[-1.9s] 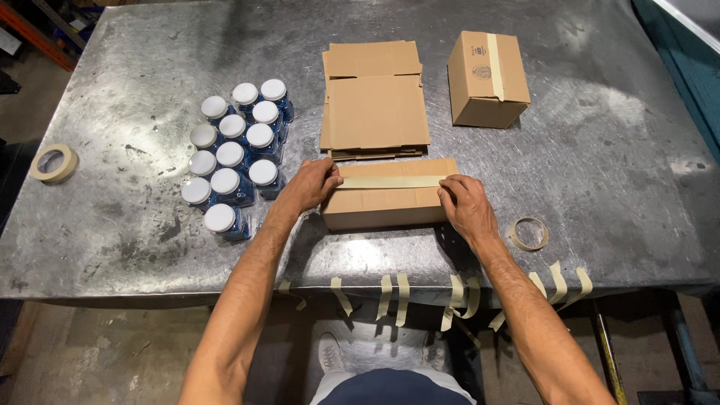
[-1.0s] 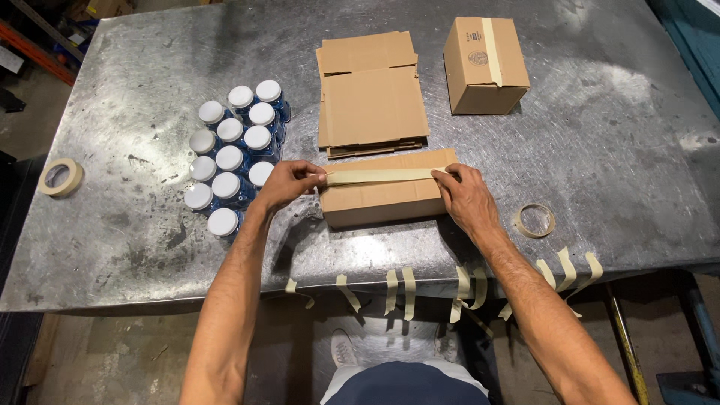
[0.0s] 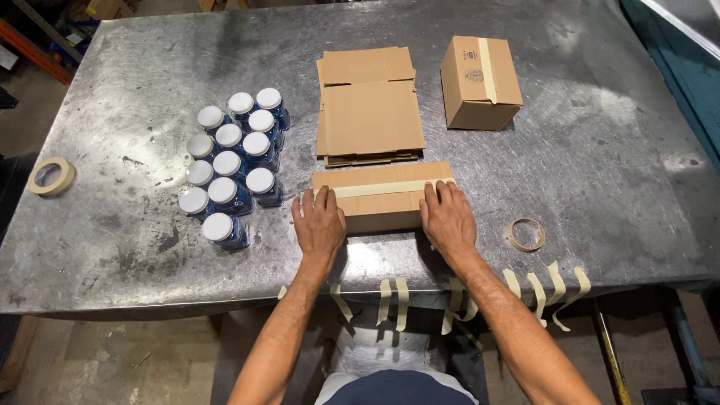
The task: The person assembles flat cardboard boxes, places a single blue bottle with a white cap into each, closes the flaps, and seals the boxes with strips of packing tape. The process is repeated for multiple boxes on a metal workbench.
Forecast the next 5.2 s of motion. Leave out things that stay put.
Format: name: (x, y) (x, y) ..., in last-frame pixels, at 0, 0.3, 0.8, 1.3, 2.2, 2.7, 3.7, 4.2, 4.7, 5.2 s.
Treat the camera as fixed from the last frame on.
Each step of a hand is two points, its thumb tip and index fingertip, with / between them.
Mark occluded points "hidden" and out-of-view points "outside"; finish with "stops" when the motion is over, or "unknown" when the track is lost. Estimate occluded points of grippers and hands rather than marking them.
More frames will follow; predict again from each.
long cardboard box: (382, 197) (383, 197) (387, 198) (384, 193) (385, 196) (384, 195) (394, 203) (392, 213) (394, 222) (394, 222)
strip of masking tape: (382, 188) (383, 188) (386, 189) (383, 186) (385, 187) (383, 185) (394, 207) hidden hidden hidden
left hand: (331, 204)/(333, 192) (320, 207)/(312, 196) (365, 212)/(362, 189) (361, 214)/(357, 191) (361, 215)/(323, 182) (357, 209)/(328, 180) (318, 193)/(321, 194) (316, 214)/(316, 204) (313, 221)/(315, 214) (311, 225)/(315, 219)
right hand: (422, 199)/(426, 187) (422, 199)/(428, 184) (414, 203)/(420, 187) (382, 216)/(390, 189) (439, 189)/(456, 175) (415, 220)/(413, 188) (478, 167)/(462, 181) (487, 194)/(462, 197) (474, 215)/(474, 210) (468, 223)/(477, 198)

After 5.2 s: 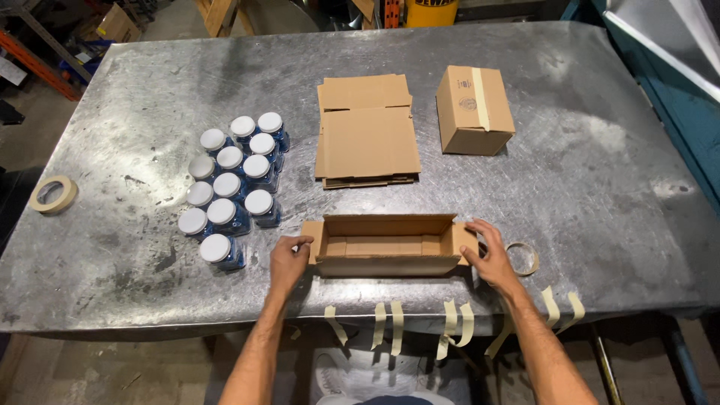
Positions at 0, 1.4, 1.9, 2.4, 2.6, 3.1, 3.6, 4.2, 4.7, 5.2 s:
blue bottle with white cap: (263, 208) (263, 208) (263, 208) (263, 208) (263, 208) (263, 208) (263, 208) (263, 204) (365, 216) (389, 245)
left hand: (307, 247)/(312, 241) (343, 256)/(313, 238) (340, 265)/(311, 240) (323, 224)/(312, 226) (323, 219)/(323, 216) (326, 218)/(326, 220) (311, 208)/(311, 209) (271, 209)/(257, 185) (363, 225)/(354, 192) (400, 261)/(380, 230)
right hand: (461, 247)/(470, 223) (450, 238)/(450, 205) (451, 244)/(453, 212) (452, 243)/(455, 212) (453, 246)/(459, 215) (455, 238)/(456, 225) (452, 237)/(450, 223) (452, 234)/(448, 222) stops

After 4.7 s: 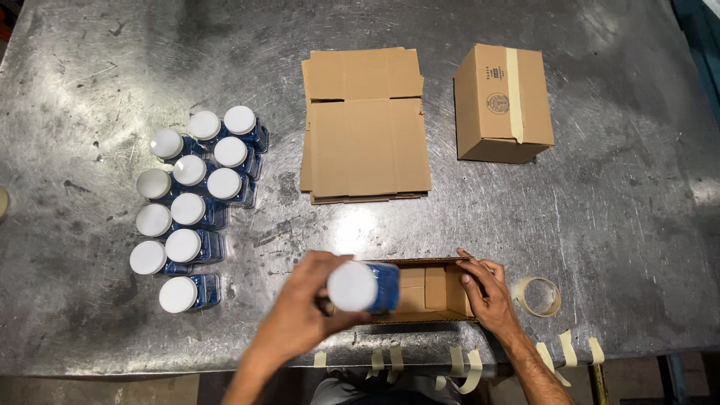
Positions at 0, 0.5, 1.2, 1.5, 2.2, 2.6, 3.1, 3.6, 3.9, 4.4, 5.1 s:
long cardboard box: (405, 291) (386, 294) (390, 294) (386, 292) (392, 294) (388, 298) (386, 297) (390, 296) (388, 294) (388, 304) (387, 298)
blue bottle with white cap: (363, 287) (390, 285) (386, 288) (386, 288) (386, 288) (386, 288) hidden hidden hidden hidden hidden
left hand: (362, 317)/(350, 257) (402, 307)/(380, 271) (301, 301)/(294, 287) (332, 317)/(321, 289) (337, 303)/(309, 262) (337, 302)/(312, 273) (322, 299)/(317, 282) (326, 292)/(325, 269) (325, 295)/(325, 271) (321, 312)/(325, 289) (272, 386)/(276, 377)
right hand: (465, 281)/(459, 263) (465, 282)/(457, 265) (472, 290)/(487, 268) (463, 317)/(453, 297) (454, 298)/(478, 254) (452, 299)/(466, 268) (462, 299)/(456, 276) (461, 320)/(463, 293) (456, 312)/(459, 281) (439, 317)/(435, 286) (433, 324)/(437, 290)

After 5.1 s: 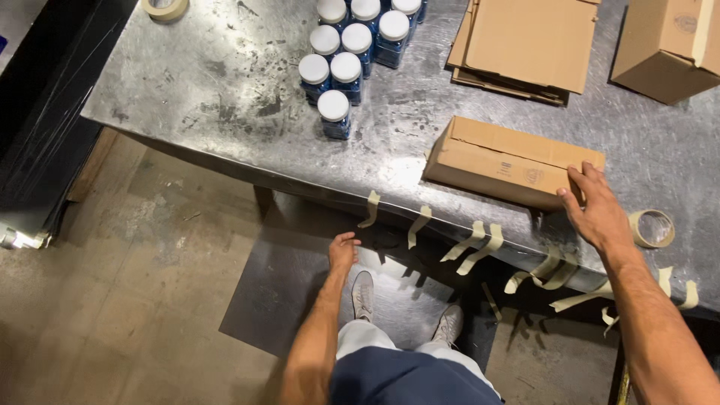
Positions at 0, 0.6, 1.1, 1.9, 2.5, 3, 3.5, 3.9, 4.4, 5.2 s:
strip of masking tape: (370, 210) (376, 212) (374, 210) (359, 241) (359, 239) (339, 233) (428, 239) (527, 211) (484, 169) (480, 164)
left hand: (351, 240)/(356, 233) (372, 227)/(371, 223) (371, 224)/(372, 224) (354, 292)/(355, 288) (347, 275)/(344, 248) (290, 247)/(289, 243) (422, 215)/(421, 197) (486, 193)/(487, 181) (456, 140)/(456, 136) (450, 138)/(442, 126)

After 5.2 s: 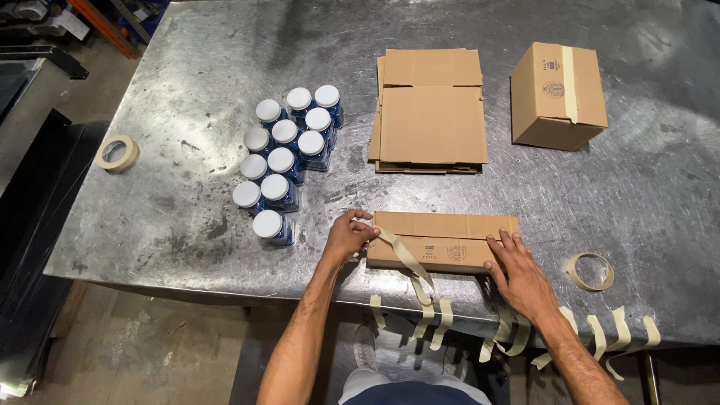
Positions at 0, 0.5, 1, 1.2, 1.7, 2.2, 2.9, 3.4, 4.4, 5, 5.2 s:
strip of masking tape: (406, 256) (407, 259) (405, 259) (405, 260) (404, 262) (402, 262) (431, 248) (443, 236) (447, 237) (437, 234) (437, 235)
right hand: (486, 265)/(486, 241) (487, 265)/(488, 241) (485, 265)/(486, 241) (486, 265)/(487, 241) (486, 265)/(488, 241) (458, 284)/(465, 269) (494, 268)/(488, 254) (521, 236)/(519, 223) (524, 243)/(529, 230) (501, 247)/(498, 241) (500, 248)/(498, 243)

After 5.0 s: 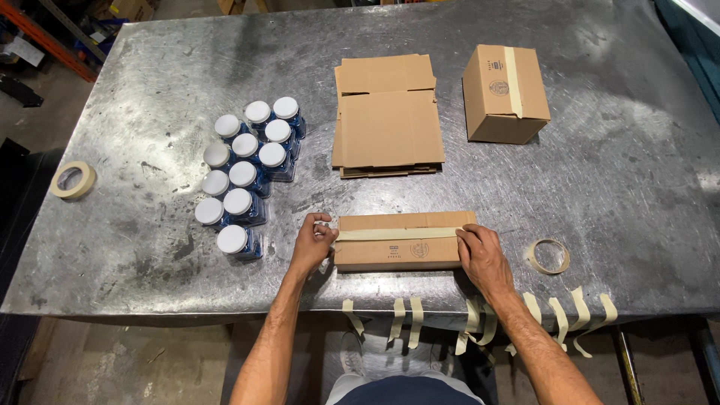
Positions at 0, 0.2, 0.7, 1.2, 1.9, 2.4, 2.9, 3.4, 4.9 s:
left hand: (332, 231)/(326, 221) (335, 235)/(327, 227) (336, 238)/(336, 241) (359, 251)/(360, 238) (385, 265)/(389, 240) (387, 263)/(389, 239) (401, 265)/(390, 237) (382, 265)/(371, 238) (337, 236)/(339, 226)
right hand: (460, 241)/(457, 236) (459, 242)/(457, 237) (453, 249)/(454, 236) (452, 247)/(452, 232) (403, 259)/(402, 239) (456, 246)/(474, 231) (424, 258)/(432, 235) (410, 263)/(420, 235) (427, 260)/(423, 241)

